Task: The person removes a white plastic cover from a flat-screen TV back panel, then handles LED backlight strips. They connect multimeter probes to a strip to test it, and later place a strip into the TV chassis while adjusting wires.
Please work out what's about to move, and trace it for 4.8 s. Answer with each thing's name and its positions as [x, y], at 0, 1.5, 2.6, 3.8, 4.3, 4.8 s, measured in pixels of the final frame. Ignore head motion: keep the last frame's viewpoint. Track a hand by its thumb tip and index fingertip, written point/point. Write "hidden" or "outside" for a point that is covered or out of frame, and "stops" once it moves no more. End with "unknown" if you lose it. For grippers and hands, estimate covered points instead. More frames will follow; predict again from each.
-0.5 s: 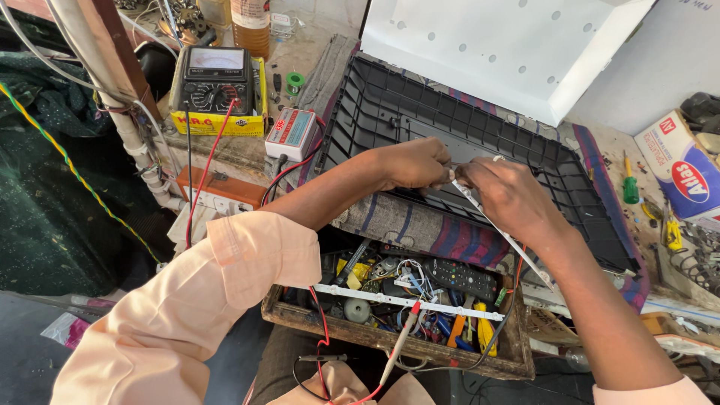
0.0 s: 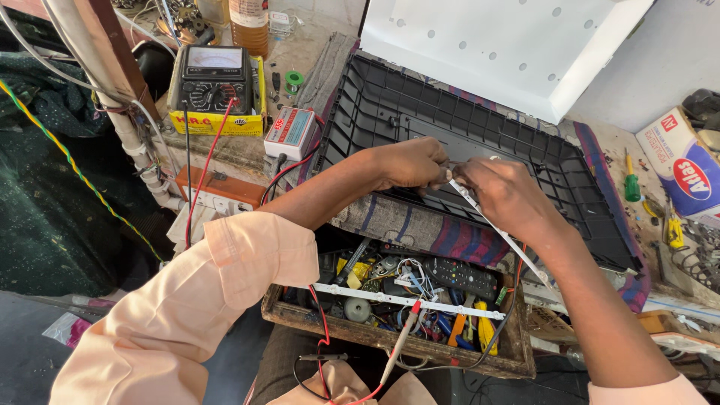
white LED backlight strip: [501, 231] [483, 298] [463, 344] [472, 320] [474, 325] [468, 331]
red-tipped test probe with red lead: [401, 340] [401, 340] [307, 292] [305, 300] [295, 256] [288, 258]
right hand: [475, 179]/[461, 173] [399, 304]/[385, 282] outside [377, 324]/[357, 308] [406, 323]/[398, 312] [422, 336]/[415, 325]

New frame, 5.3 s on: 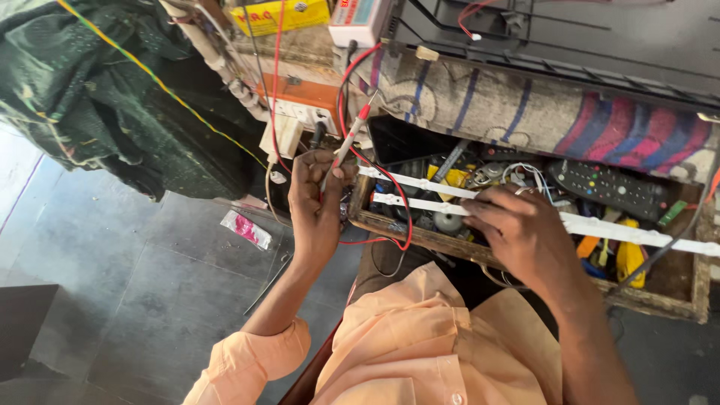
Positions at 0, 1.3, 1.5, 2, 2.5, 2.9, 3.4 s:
white LED backlight strip: [557, 223] [457, 235] stops
red-tipped test probe with red lead: [348, 143] [338, 211] [341, 204] [272, 212] [301, 186] [328, 189] [326, 149]
grey test probe with black lead: hidden hidden [455, 269] [425, 259] [416, 229] [414, 221] [450, 147]
left hand: [338, 169]/[334, 158] [342, 244]/[339, 224] [340, 232]/[351, 207] [287, 204]/[289, 193] [306, 183]/[316, 178] [360, 193]/[360, 180] [353, 162]/[350, 156]
right hand: [472, 224]/[467, 206] [420, 258]/[420, 227] [409, 245]/[407, 217] [428, 260]/[431, 230] [386, 206]/[389, 181] [392, 197]/[384, 175] [442, 150]/[444, 130]

